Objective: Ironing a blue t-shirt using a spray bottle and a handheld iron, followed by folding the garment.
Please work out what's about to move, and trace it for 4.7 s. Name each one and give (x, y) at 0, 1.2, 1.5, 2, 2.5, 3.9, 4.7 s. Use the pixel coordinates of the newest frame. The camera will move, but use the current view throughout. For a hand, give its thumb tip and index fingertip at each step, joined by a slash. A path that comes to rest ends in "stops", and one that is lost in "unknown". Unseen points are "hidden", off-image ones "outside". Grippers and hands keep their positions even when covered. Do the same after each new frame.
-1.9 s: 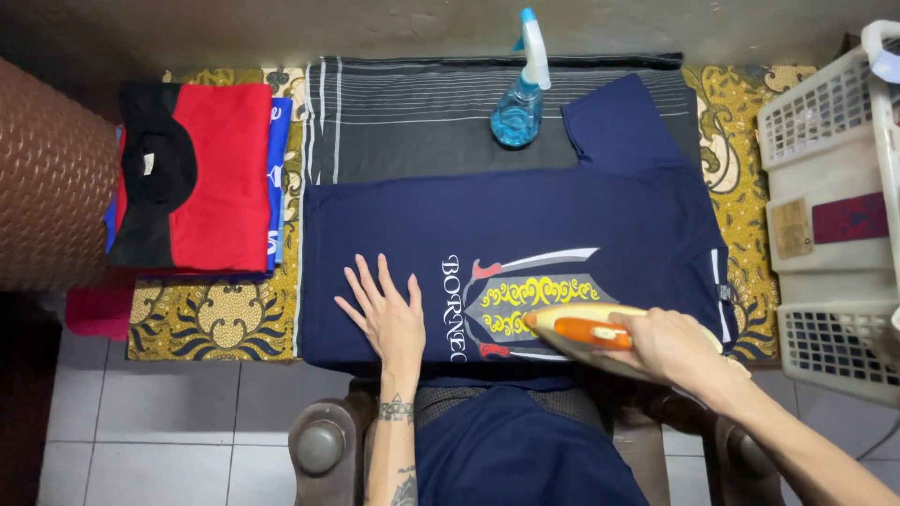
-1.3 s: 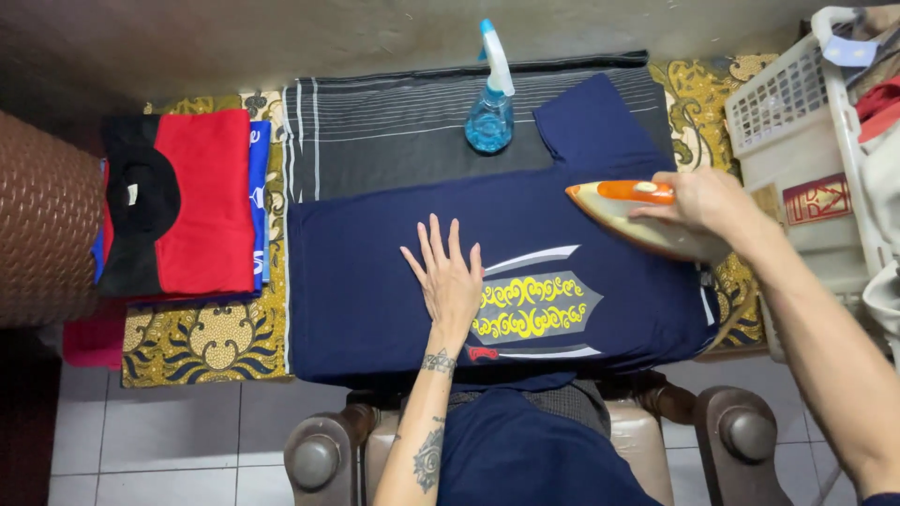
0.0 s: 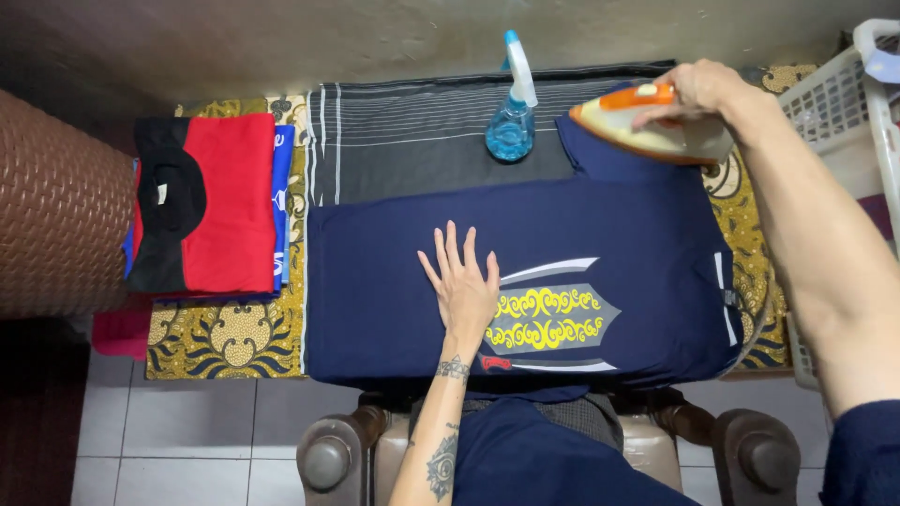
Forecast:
navy blue printed t-shirt: (526, 274) (526, 274) (526, 274) (526, 274) (517, 276) (522, 336) (569, 443)
orange and cream iron: (652, 126) (668, 112) (776, 58) (768, 102) stops
left hand: (490, 256)/(472, 229) (493, 257)/(474, 230) (492, 258)/(474, 231) (490, 258)/(472, 231) (488, 255)/(472, 237) (390, 343)/(417, 287) (461, 470)/(458, 424)
right hand: (633, 125)/(654, 91) (666, 109)/(685, 83) (785, 56)/(795, 64) (764, 111)/(773, 129) (672, 189)/(687, 180) (651, 322)/(647, 272) (725, 347)/(707, 310)

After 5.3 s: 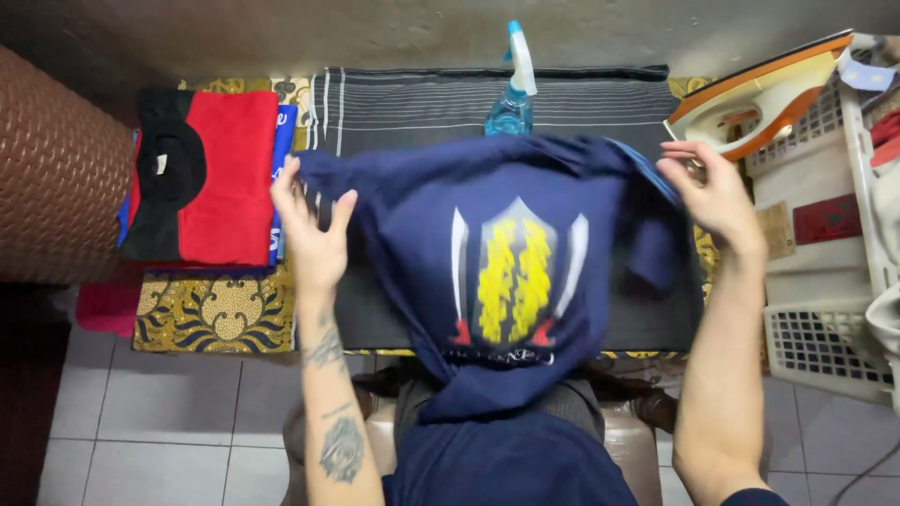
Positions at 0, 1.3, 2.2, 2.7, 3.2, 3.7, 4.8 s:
navy blue printed t-shirt: (499, 253) (498, 269) stops
left hand: (345, 198)/(298, 173) (353, 208)/(328, 194) (424, 171)/(419, 166) (434, 153)/(415, 157) (375, 165)/(355, 167) (456, 188)/(444, 160) (377, 311)/(365, 318)
right hand: (668, 162)/(665, 155) (646, 233)/(663, 227) (589, 170)/(596, 170) (572, 157)/(583, 159) (638, 173)/(657, 194) (555, 196)/(574, 165) (625, 313)/(648, 319)

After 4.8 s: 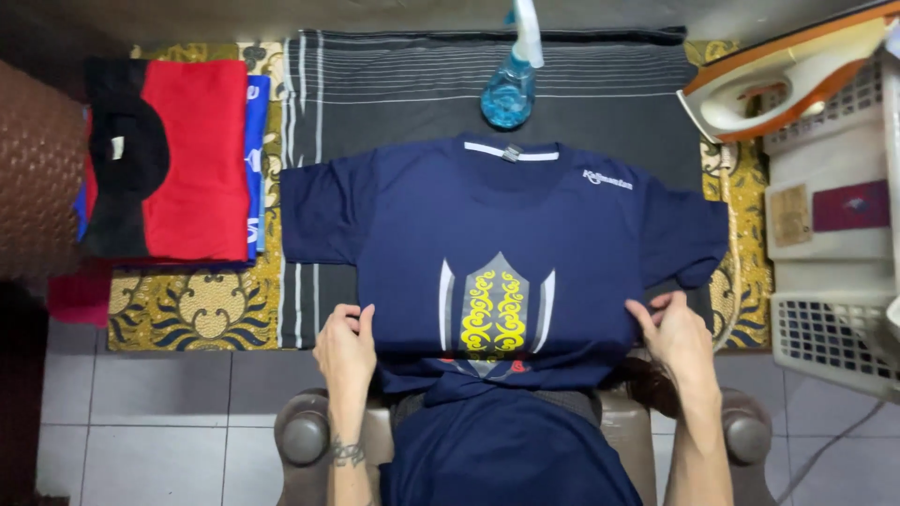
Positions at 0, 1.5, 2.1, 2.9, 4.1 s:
blue spray bottle: (510, 83) (510, 83) (510, 83) (580, 206) (642, 289)
left hand: (369, 304)/(357, 311) (448, 179)/(431, 152) (465, 165)/(447, 137) (403, 186)/(400, 178) (521, 287)/(507, 273)
right hand: (628, 300)/(651, 305) (597, 195)/(608, 162) (538, 154)/(565, 115) (565, 149)/(565, 112) (620, 229)/(622, 200)

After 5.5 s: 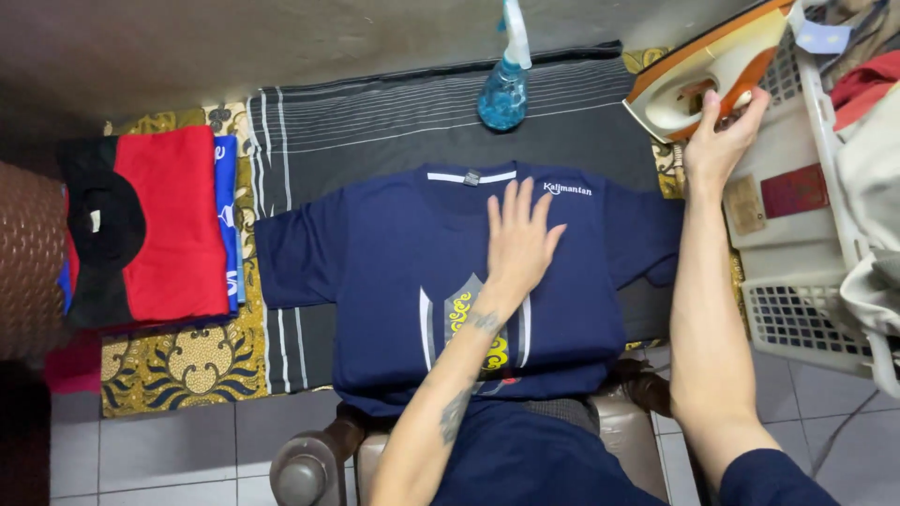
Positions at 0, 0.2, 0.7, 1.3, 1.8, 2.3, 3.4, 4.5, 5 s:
orange and cream iron: (703, 77) (716, 78) (635, 299) (588, 235) (570, 331) (550, 212) (585, 231) (585, 244) (563, 250)
left hand: (561, 227)/(543, 195) (574, 218)/(561, 179) (548, 205)/(546, 183) (510, 207)/(503, 182) (506, 205)/(501, 183) stops
right hand: (719, 94)/(739, 92) (731, 95)/(761, 88) (637, 274)/(668, 274) (589, 203)/(613, 189) (565, 307)/(581, 283) (549, 179)/(569, 168) (588, 200)/(614, 184) (570, 219)/(595, 200) (553, 220)/(574, 204)

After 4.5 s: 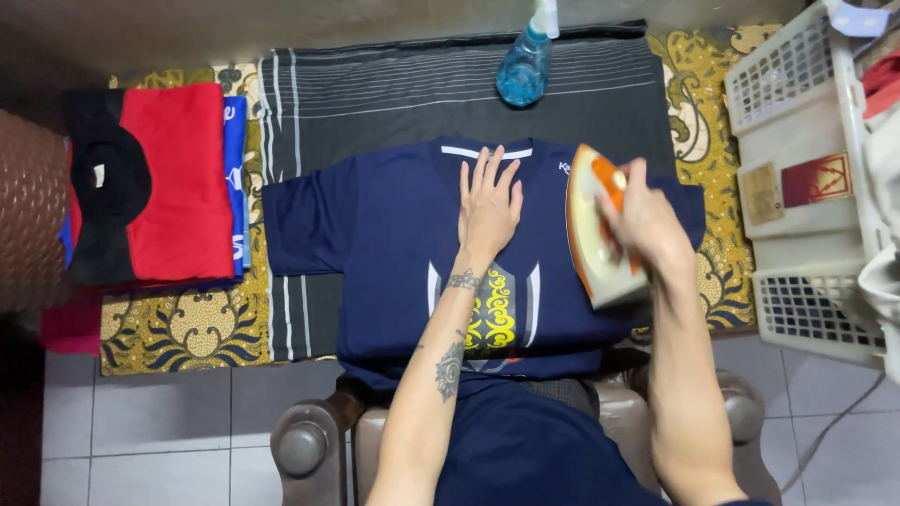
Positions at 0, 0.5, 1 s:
orange and cream iron: (605, 228) (581, 233) (569, 281)
right hand: (592, 201)/(618, 183) (575, 202)/(596, 186) (555, 255)/(571, 231)

